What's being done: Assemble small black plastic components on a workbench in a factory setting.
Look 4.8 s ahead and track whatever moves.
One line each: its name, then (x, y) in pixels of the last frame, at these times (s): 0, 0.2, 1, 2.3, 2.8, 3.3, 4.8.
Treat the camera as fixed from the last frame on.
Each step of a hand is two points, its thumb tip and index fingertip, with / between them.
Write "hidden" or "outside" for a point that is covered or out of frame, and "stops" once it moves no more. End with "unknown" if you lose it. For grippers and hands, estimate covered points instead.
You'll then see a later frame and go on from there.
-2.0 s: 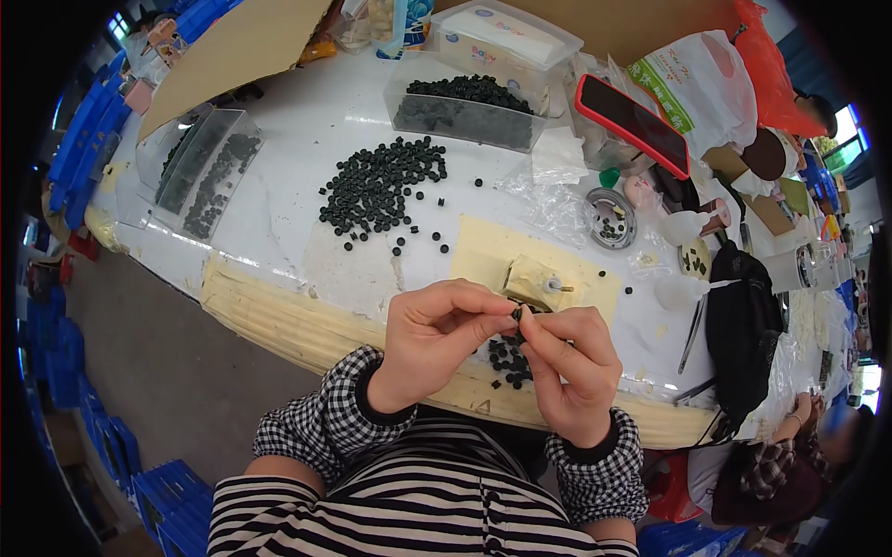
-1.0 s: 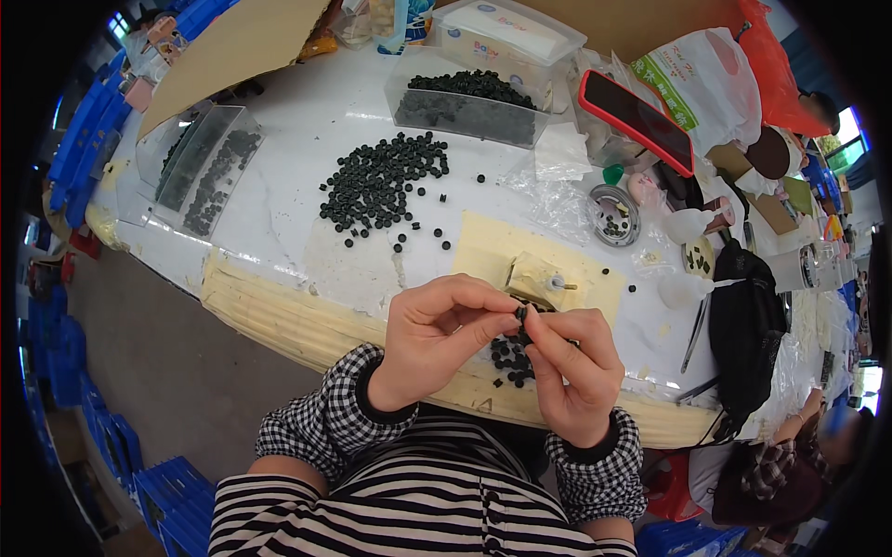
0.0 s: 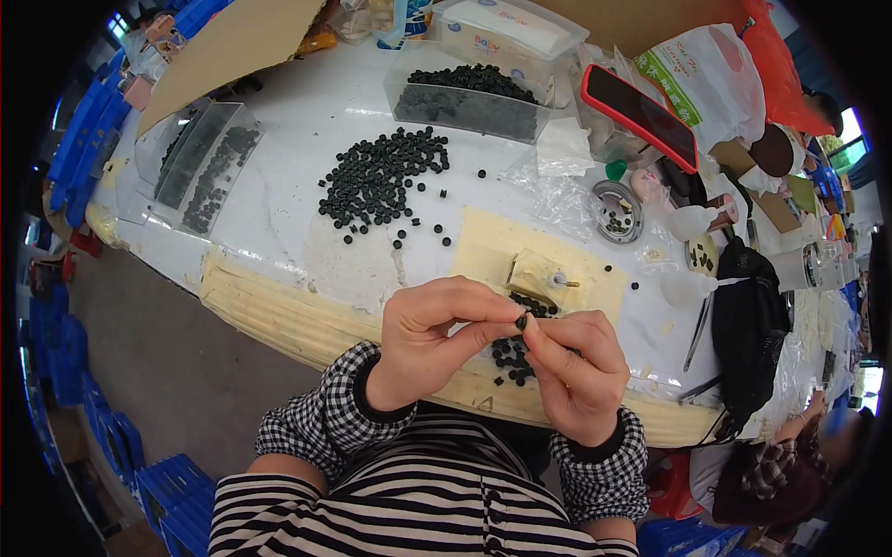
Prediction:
small black plastic cap: (521, 322) (522, 324) (471, 272) hidden hidden hidden hidden
handful of small black plastic caps: hidden hidden (513, 349) (513, 349) (521, 349) (507, 325) (399, 238)
left hand: (504, 330)/(513, 312) (504, 331)/(514, 313) (453, 281)/(463, 269) (438, 276)/(459, 238) (526, 375)/(540, 316) (496, 342)/(497, 315) (403, 204)/(412, 224)
right hand: (527, 354)/(521, 321) (529, 354)/(523, 321) (556, 333)/(564, 299) (590, 331)/(601, 301) (624, 331)/(630, 308) (612, 330)/(619, 308) (447, 363)/(432, 336)

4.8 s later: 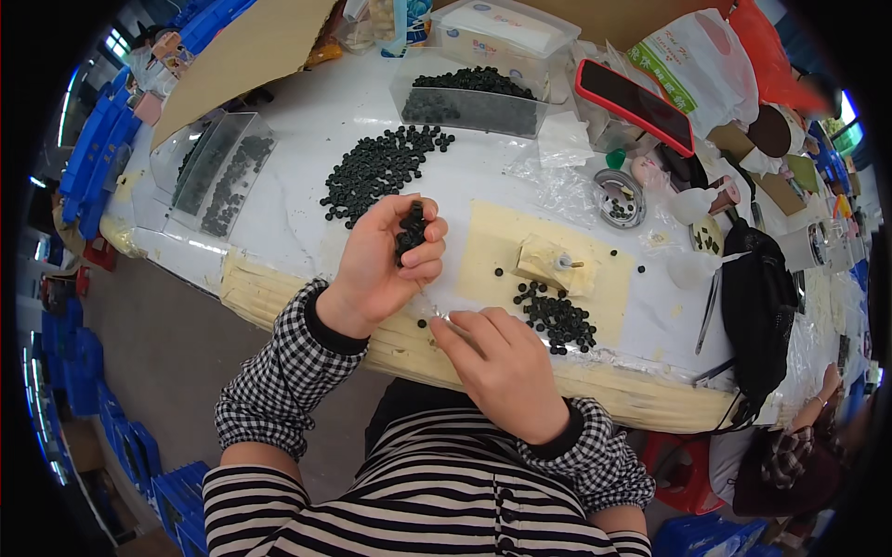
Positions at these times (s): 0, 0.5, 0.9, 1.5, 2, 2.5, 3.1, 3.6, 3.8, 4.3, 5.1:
handful of small black plastic caps: (410, 231) (442, 316) hidden hidden hidden hidden hidden hidden (479, 287) (463, 295) (468, 306)
small black plastic cap: (421, 323) (524, 307) (542, 318) (533, 312) (543, 314) (534, 278) (539, 293) (537, 290) (534, 286) (536, 282) (535, 290)
thin needle applicator with tan grip: (576, 263) (576, 263) (576, 263) (576, 263) (576, 263) (573, 261) (585, 283) (596, 280) (593, 260) (573, 262) (573, 262)
left hand: (412, 200)/(421, 217) (464, 275)/(483, 290) (521, 310)/(539, 326) (516, 300)/(533, 310) (523, 308)/(544, 310) (517, 276)/(540, 279) (521, 289)/(543, 291) (520, 290)/(543, 290) (520, 286)/(537, 280) (518, 296)/(525, 273) (521, 302)/(533, 276)
right hand: (460, 350)/(444, 323) (525, 322)/(531, 297) (535, 329)/(548, 306) (541, 324)/(546, 306) (545, 325)/(554, 301) (582, 275)/(588, 252) (600, 282)/(590, 272) (608, 278)/(601, 270) (600, 265)/(607, 260) (556, 317)/(559, 282) (539, 326)/(539, 291)

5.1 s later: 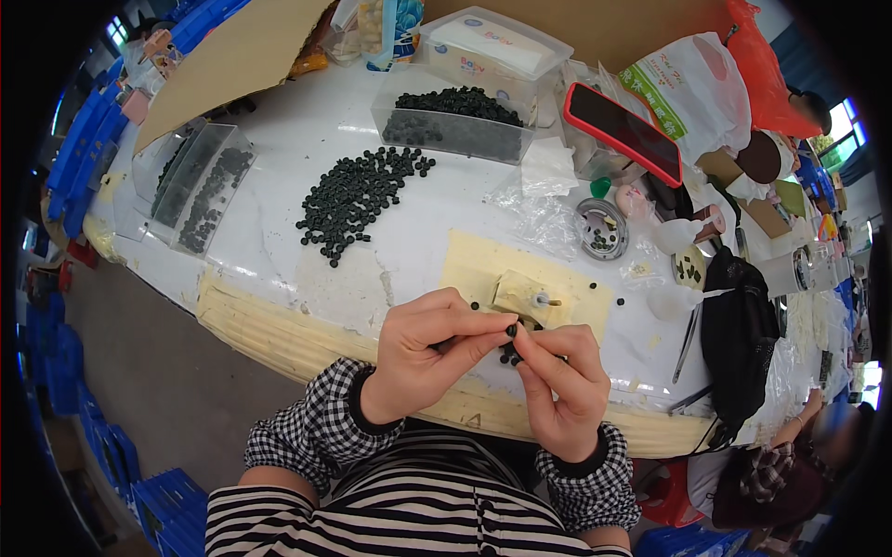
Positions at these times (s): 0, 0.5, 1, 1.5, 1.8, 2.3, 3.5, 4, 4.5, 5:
handful of small black plastic caps: (443, 344) hidden hidden hidden hidden (417, 316) (439, 320) (451, 329) stops
small black plastic cap: (511, 330) (512, 330) (512, 332) (511, 334) (480, 299) (418, 251) stops
small black plastic cap: hidden hidden hidden hidden hidden hidden (489, 313) (500, 331) stops
thin needle applicator with tan grip: (553, 302) (553, 302) (553, 302) (553, 302) (553, 302) (553, 302) (576, 304) (554, 337) stops
left hand: (497, 339)/(511, 316) (498, 342)/(512, 316) (497, 342)/(512, 316) (497, 344)/(512, 318) (462, 310)/(471, 290) (437, 283)/(458, 271) (474, 308)/(498, 301) (483, 327)/(509, 317) (487, 341)/(507, 321) (487, 341)/(506, 321)
right hand: (515, 363)/(516, 332) (515, 364)/(517, 332) (516, 365)/(516, 332) (516, 366)/(513, 333) (527, 354)/(526, 321) (545, 347)/(549, 319) (577, 316)/(586, 301) (560, 339)/(561, 324) stops

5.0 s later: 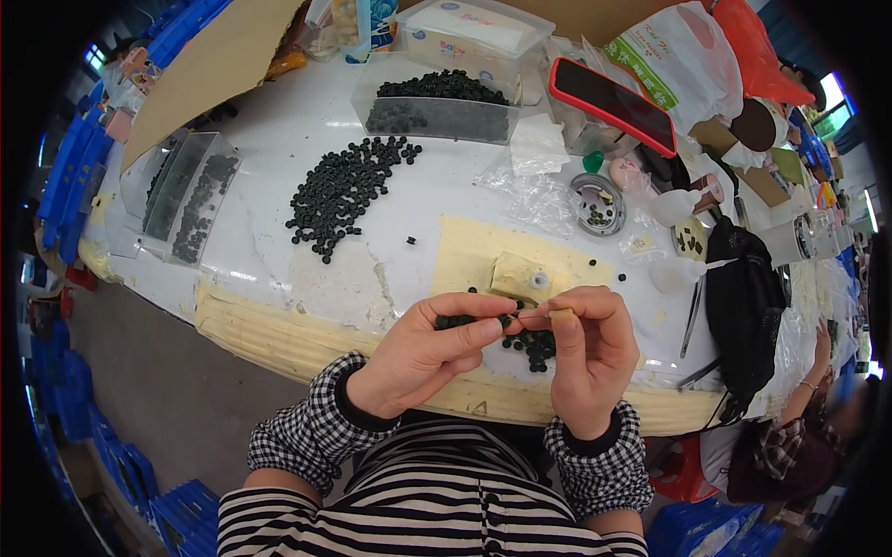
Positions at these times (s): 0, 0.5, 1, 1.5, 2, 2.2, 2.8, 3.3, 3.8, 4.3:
handful of small black plastic caps: (452, 322) (441, 316) (426, 326) (422, 325) (420, 329) (420, 331) (419, 330) stops
thin needle applicator with tan grip: (552, 313) (553, 276) (550, 285) stops
right hand: (563, 316)/(554, 306) (561, 285)/(569, 270) (515, 340)/(512, 308) (508, 345)/(503, 311) (505, 344)/(503, 311) (505, 344)/(503, 311) (505, 347)/(500, 313) stops

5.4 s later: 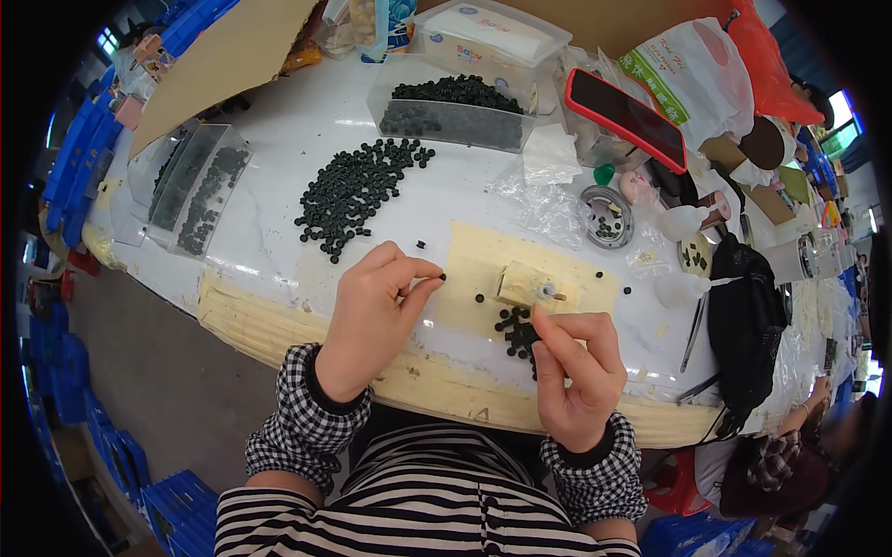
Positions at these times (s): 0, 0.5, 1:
handful of small black plastic caps: hidden (427, 328) (458, 338)
small black plastic cap: (442, 276) (396, 246) (396, 246)
left hand: (435, 285)/(439, 271) (442, 287)/(462, 277) (469, 292)/(502, 311)
right hand: (530, 343)/(532, 310) (528, 342)/(528, 315) (561, 324)/(568, 297)

